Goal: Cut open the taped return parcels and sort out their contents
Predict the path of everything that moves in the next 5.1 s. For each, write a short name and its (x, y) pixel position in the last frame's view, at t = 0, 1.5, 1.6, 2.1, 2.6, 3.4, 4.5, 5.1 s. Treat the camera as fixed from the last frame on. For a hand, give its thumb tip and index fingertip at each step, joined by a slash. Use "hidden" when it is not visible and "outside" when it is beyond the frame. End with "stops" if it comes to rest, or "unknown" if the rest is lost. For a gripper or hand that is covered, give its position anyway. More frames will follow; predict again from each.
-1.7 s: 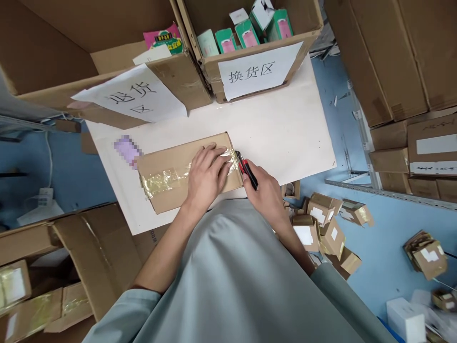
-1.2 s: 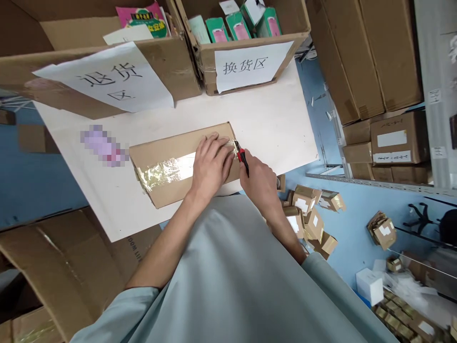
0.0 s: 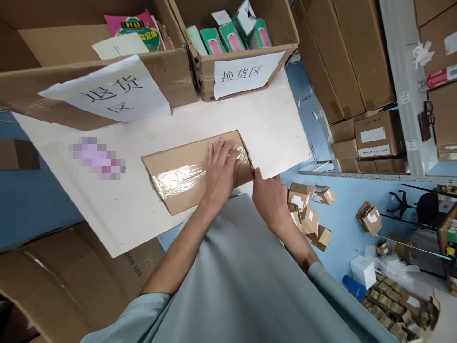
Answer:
long taped cardboard parcel: (198, 171) (187, 175) (197, 173) (199, 176) (196, 182) (202, 179) (205, 170) (194, 181)
red and black utility knife: hidden (251, 166) (257, 163) (196, 185) (177, 192) (207, 179) (256, 156) (249, 160)
left hand: (238, 159)/(242, 154) (144, 204)/(124, 188) (156, 200)/(144, 185) (169, 199)/(163, 186) (170, 200)/(166, 187) (171, 201)/(164, 189) (188, 184)/(169, 176) (159, 198)/(148, 185)

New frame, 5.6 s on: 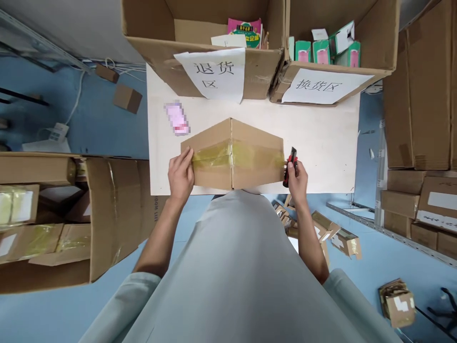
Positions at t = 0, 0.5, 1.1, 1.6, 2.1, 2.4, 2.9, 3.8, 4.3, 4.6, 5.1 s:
long taped cardboard parcel: (232, 155) (255, 161) (250, 163) (247, 162) (248, 163) (251, 164) (257, 162) (253, 156) (253, 152) (254, 151) (245, 155)
red and black utility knife: (291, 166) (275, 160) (146, 172) (132, 168) (165, 196) (176, 201) (331, 163) (351, 154) (353, 151) (346, 154) (357, 160)
left hand: (193, 162)/(195, 149) (218, 162)/(223, 156) (225, 152)/(228, 141) (224, 153)/(229, 144) (222, 148)/(228, 141) (221, 151)/(225, 142) (226, 152)/(222, 139) (242, 146)/(232, 125) (242, 146)/(230, 127) (242, 144)/(229, 124) (231, 147)/(218, 126)
right hand: (290, 162)/(285, 163) (299, 161)/(299, 154) (225, 185)/(228, 167) (221, 197)/(226, 171) (227, 216)/(230, 190) (233, 214)/(237, 191) (310, 171)/(308, 169) (304, 172)/(296, 165) (303, 177)/(298, 163) (300, 182)/(299, 168) (318, 168)/(320, 162)

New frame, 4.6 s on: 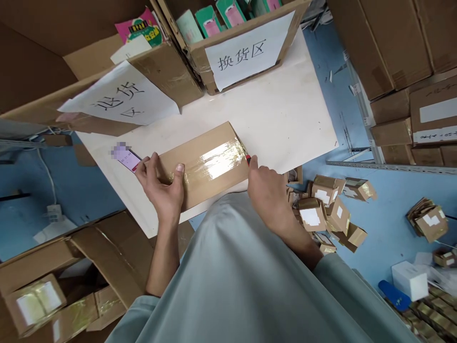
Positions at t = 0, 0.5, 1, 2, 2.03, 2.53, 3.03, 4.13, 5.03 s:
long taped cardboard parcel: (203, 166) (198, 173) (193, 184) (212, 163) (212, 163) (208, 159) (205, 162) (206, 156) (202, 155)
red and black utility knife: (249, 160) (275, 153) (257, 151) (227, 173) stops
left hand: (183, 168)/(158, 154) (172, 177)/(147, 163) (144, 204)/(118, 194) (154, 173)/(160, 174) (151, 176)/(156, 176) (153, 189)/(154, 182) (150, 192)/(154, 193) (186, 198)/(146, 189) (183, 199)/(153, 182)
right hand: (258, 180)/(255, 163) (276, 154)/(278, 143) (255, 151)/(258, 146) (249, 163)/(252, 153) (249, 163)/(251, 153) (243, 155)/(248, 154) (232, 158)/(245, 167) (213, 105)/(232, 118) (235, 166)/(231, 147)

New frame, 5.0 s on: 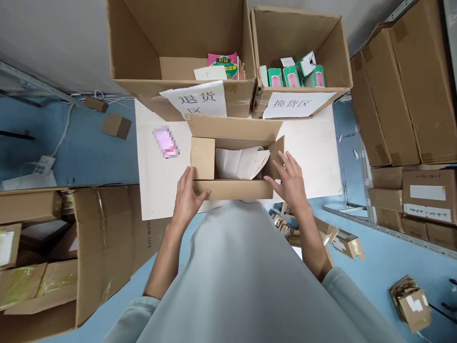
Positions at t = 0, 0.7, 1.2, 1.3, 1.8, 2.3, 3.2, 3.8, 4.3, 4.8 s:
long taped cardboard parcel: (234, 160) (233, 163) (232, 166) (234, 166) (227, 173) stops
white illustrated book: hidden (251, 157) (231, 149) (231, 148) (230, 155) (238, 149) (254, 126) (243, 144) (246, 134) (239, 151)
left hand: (208, 190)/(193, 166) (277, 162)/(272, 152) (237, 142)/(231, 147) (229, 142)/(225, 143) (197, 150)/(199, 143) (183, 161)/(204, 155) (227, 188)/(228, 161) (187, 165)/(202, 157) (231, 171)/(234, 157) (207, 161)/(210, 154)
right hand: (267, 176)/(269, 160) (268, 183)/(280, 159) (270, 180)/(277, 161) (271, 177)/(277, 160) (260, 175)/(260, 150) (252, 167)/(251, 177) (212, 152)/(221, 150) (237, 153)/(234, 145) (211, 156)/(219, 142) (259, 153)/(249, 145)

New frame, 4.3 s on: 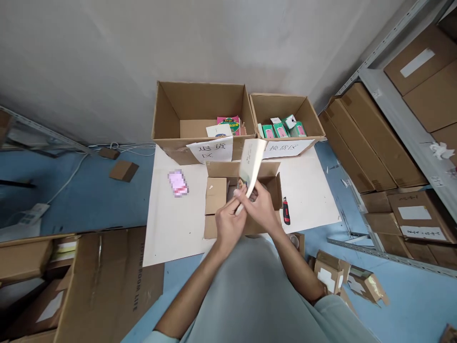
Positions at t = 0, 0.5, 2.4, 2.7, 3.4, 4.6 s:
long taped cardboard parcel: (241, 198) (241, 198) (241, 198) (242, 200) (267, 212) outside
white illustrated book: (251, 171) (246, 185) (228, 127) stops
left hand: (250, 200)/(250, 189) (236, 193)/(232, 188) (198, 168)/(192, 165) (212, 204)/(209, 203) (231, 205)/(231, 194) outside/(394, 332)
right hand: (237, 190)/(239, 179) (271, 185)/(260, 180) (289, 163)/(284, 164) unknown

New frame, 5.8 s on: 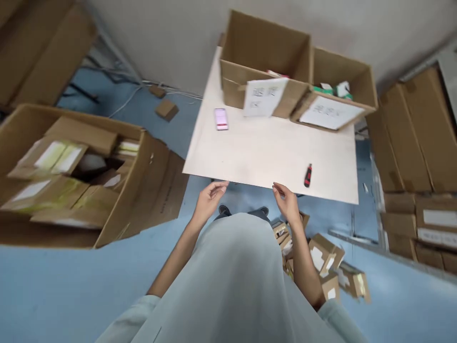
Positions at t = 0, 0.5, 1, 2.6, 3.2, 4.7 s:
small taped parcel with white label: (56, 157) (56, 157) (56, 157) (53, 132) (213, 144) (159, 148)
left hand: (229, 186)/(228, 186) (111, 207)/(126, 207) (23, 185)/(47, 190) unknown
right hand: (272, 187)/(270, 184) (172, 167)/(179, 166) (96, 150)/(97, 152) (60, 137)/(85, 136) (216, 150)/(222, 150) (95, 171)/(98, 171)

